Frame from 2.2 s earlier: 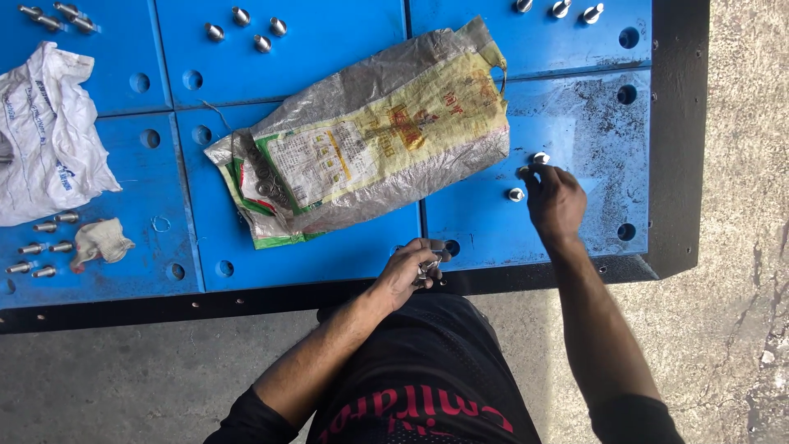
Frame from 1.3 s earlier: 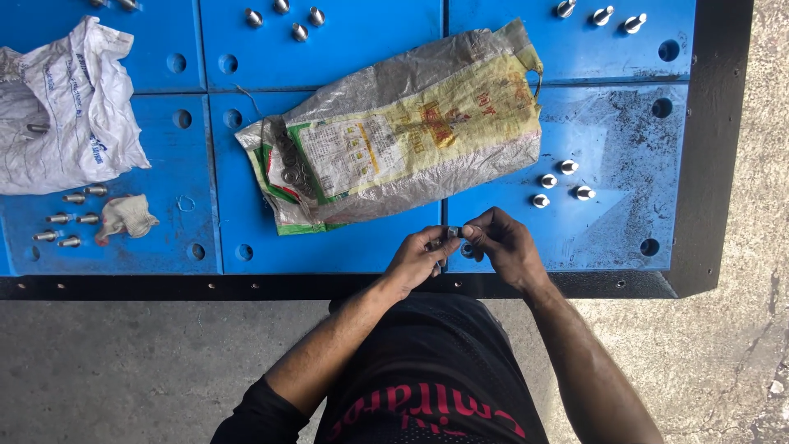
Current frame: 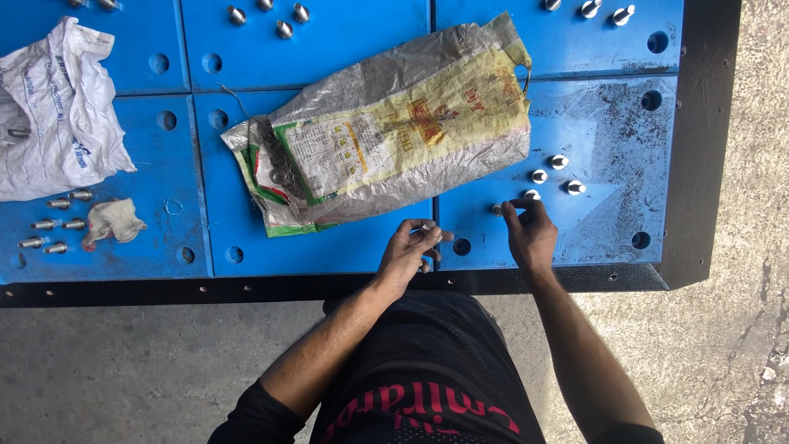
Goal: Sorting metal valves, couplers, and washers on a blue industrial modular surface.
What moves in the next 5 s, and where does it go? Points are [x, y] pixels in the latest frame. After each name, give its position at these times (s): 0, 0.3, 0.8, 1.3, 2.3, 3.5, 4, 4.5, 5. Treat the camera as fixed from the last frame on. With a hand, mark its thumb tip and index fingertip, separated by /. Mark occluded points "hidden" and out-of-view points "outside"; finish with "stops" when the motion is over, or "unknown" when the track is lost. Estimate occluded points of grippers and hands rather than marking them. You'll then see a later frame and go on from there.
steel bolt with washer: [498, 210] [507, 214] [523, 222] stops
steel bolt with washer: hidden [435, 227] [450, 231] [457, 241] [589, 224] hidden hidden hidden [614, 231]
handful of steel bolts: [427, 250] [431, 246] [433, 244] [438, 249] [291, 236] hidden hidden hidden hidden
handful of steel bolts: hidden hidden hidden hidden hidden hidden [6, 135] [105, 130] [64, 138]
left hand: [436, 231]/[436, 224] [442, 233]/[448, 228] [457, 244]/[452, 213] [463, 252]/[463, 217] [280, 214]/[284, 212] [108, 128]/[113, 108] outside/[8, 118] [103, 127]/[93, 127] [114, 146]/[123, 144]
right hand: [505, 205]/[514, 205] [494, 219]/[493, 204] [464, 226]/[467, 199] [464, 250]/[470, 234] [577, 214]/[594, 210] [298, 232]/[300, 223] [287, 216]/[295, 208] [328, 184]/[348, 159] [320, 181]/[336, 152]

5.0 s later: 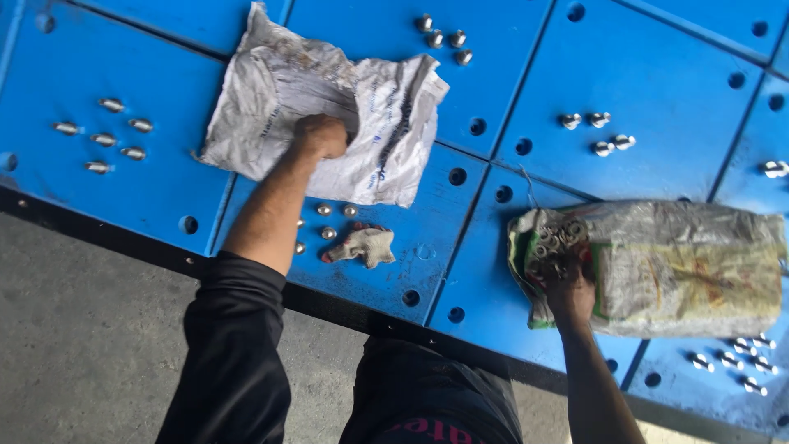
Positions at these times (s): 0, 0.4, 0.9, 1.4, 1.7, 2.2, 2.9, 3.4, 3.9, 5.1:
steel bolt with washer: hidden hidden hidden hidden hidden [587, 358] [653, 407] [752, 390] [788, 399] [788, 399]
steel bolt with washer: hidden hidden hidden hidden hidden hidden hidden [708, 423] [769, 432] outside
handful of steel bolts: [327, 136] [310, 139] [431, 288] [515, 368] [542, 367] [571, 367] [626, 395] [661, 417] [710, 424] [701, 418]
left hand: [330, 145]/[331, 143] [320, 122]/[323, 129] [429, 271]/[432, 281] [526, 354]/[521, 360] [552, 358]/[546, 358] [598, 375]/[590, 357] [647, 412]/[641, 397] [676, 403]/[667, 396] [733, 404]/[712, 403] [723, 399]/[705, 399]
right hand: [545, 268]/[573, 249] [573, 273]/[582, 267] [606, 285]/[600, 267] [542, 274]/[555, 267] [559, 289]/[563, 290] [614, 359]/[609, 371] [668, 420]/[674, 409] [757, 391]/[763, 397] [786, 424]/[766, 414] [764, 390]/[764, 388]

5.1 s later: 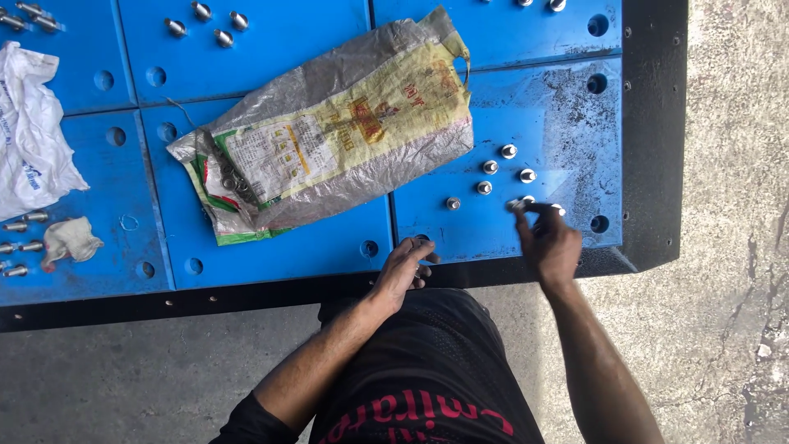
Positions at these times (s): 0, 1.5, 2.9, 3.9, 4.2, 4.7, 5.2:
steel bolt with washer: [514, 206] [553, 181] stops
steel bolt with washer: hidden [442, 229] [547, 153] stops
steel bolt with washer: hidden hidden [420, 228] [433, 218] [446, 222] [561, 146] hidden
handful of steel bolts: [420, 271] [418, 239] hidden hidden hidden hidden hidden
left hand: [430, 241]/[432, 249] [445, 240]/[450, 226] [434, 233]/[426, 214] [420, 217]/[433, 213] [430, 222]/[433, 207] [406, 246]/[411, 249] [222, 248]/[230, 245]
right hand: [518, 212]/[528, 210] [448, 221]/[460, 231] [515, 182]/[509, 173] [453, 207]/[447, 207] [452, 218]/[448, 211] [550, 145]/[554, 143] [429, 169]/[436, 161]

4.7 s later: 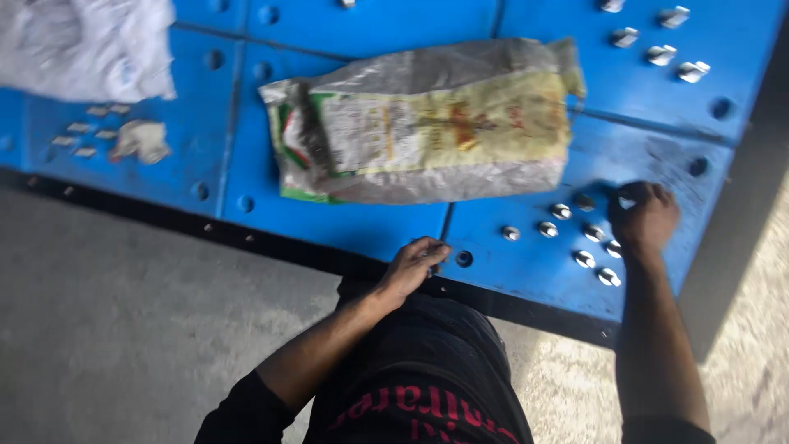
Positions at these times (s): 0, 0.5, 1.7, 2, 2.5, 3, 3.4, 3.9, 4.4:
white woven sack of bolts: [86, 47] [86, 47] [58, 25] [100, 35] [116, 56] stops
handful of steel bolts: hidden hidden hidden hidden hidden hidden hidden [50, 96] [213, 227]
left hand: [445, 251]/[447, 255] [265, 194]/[272, 193] [22, 36]/[40, 51] [49, 103]/[53, 105] [123, 45]/[101, 19] [143, 66]/[137, 29] [132, 45]/[132, 34] [37, 65]/[45, 80] [210, 197]/[227, 216]
right hand: [615, 196]/[620, 196] [498, 185]/[508, 180] [68, 81]/[64, 62] [73, 79]/[64, 54] [88, 88]/[85, 65] [228, 174]/[238, 172] [315, 153]/[331, 150] [314, 126]/[336, 122] [323, 158]/[331, 149]

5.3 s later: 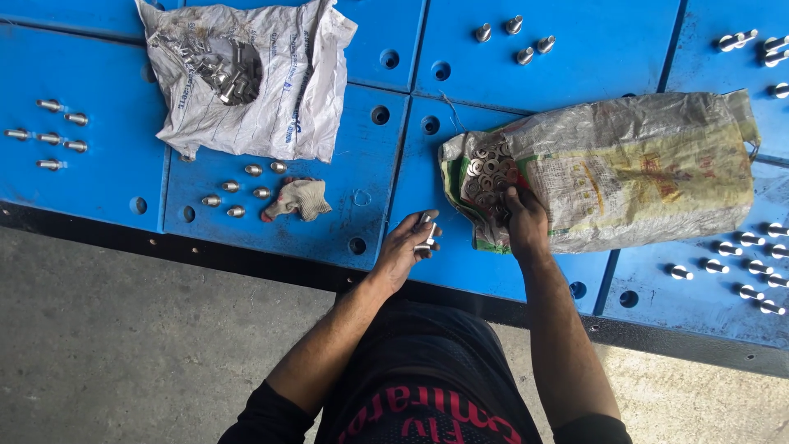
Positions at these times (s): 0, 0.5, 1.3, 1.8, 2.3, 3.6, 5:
steel bolt with washer: [428, 231] [447, 223] [443, 235] [436, 240] [430, 244] [400, 224] [441, 250]
steel bolt with washer: hidden hidden hidden hidden [412, 239] [383, 242] [429, 250]
handful of steel bolts: [424, 243] [439, 244] [435, 251] [406, 258] [404, 254] [376, 256] hidden
left hand: [428, 225]/[437, 216] [442, 227]/[455, 212] [431, 225]/[450, 235] [406, 233]/[416, 239] [414, 244]/[418, 235] [377, 235]/[383, 237] [420, 245]/[427, 242]
right hand: [513, 188]/[500, 188] [478, 209]/[475, 218] [455, 239]/[463, 225] [442, 249]/[447, 240] [450, 238]/[442, 235] [403, 210]/[409, 230] [481, 269]/[483, 271]

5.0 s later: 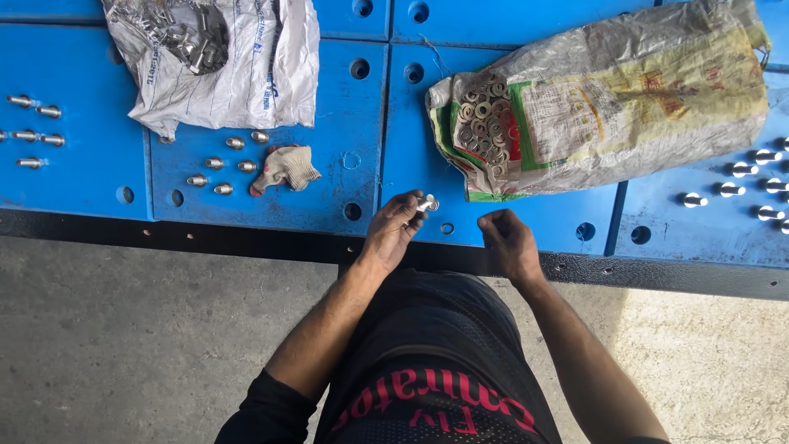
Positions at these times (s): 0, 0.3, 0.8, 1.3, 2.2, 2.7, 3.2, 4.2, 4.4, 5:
steel bolt with washer: [423, 206] [408, 217] [410, 225] [441, 236] [478, 223] hidden hidden hidden hidden [447, 213]
steel bolt with washer: hidden hidden hidden hidden hidden hidden [448, 217] [418, 203] [415, 204] [397, 207]
handful of steel bolts: hidden [400, 232] [399, 241] hidden hidden hidden hidden hidden hidden [379, 214]
left hand: [413, 201]/[420, 199] [397, 212]/[404, 211] [400, 222]/[406, 220] [433, 231]/[439, 229] [427, 230]/[432, 224] [439, 220]/[449, 220] [442, 217]/[451, 212] [409, 209]/[421, 204] [403, 207]/[419, 204] [383, 205]/[398, 200]
right hand: [480, 221]/[484, 224] [457, 242]/[468, 227] [448, 234]/[462, 228] [455, 234]/[456, 239] [476, 226]/[488, 220] [470, 221]/[471, 219] [464, 210]/[466, 216] [423, 215]/[428, 195] [413, 215]/[428, 191] [394, 215]/[399, 190]

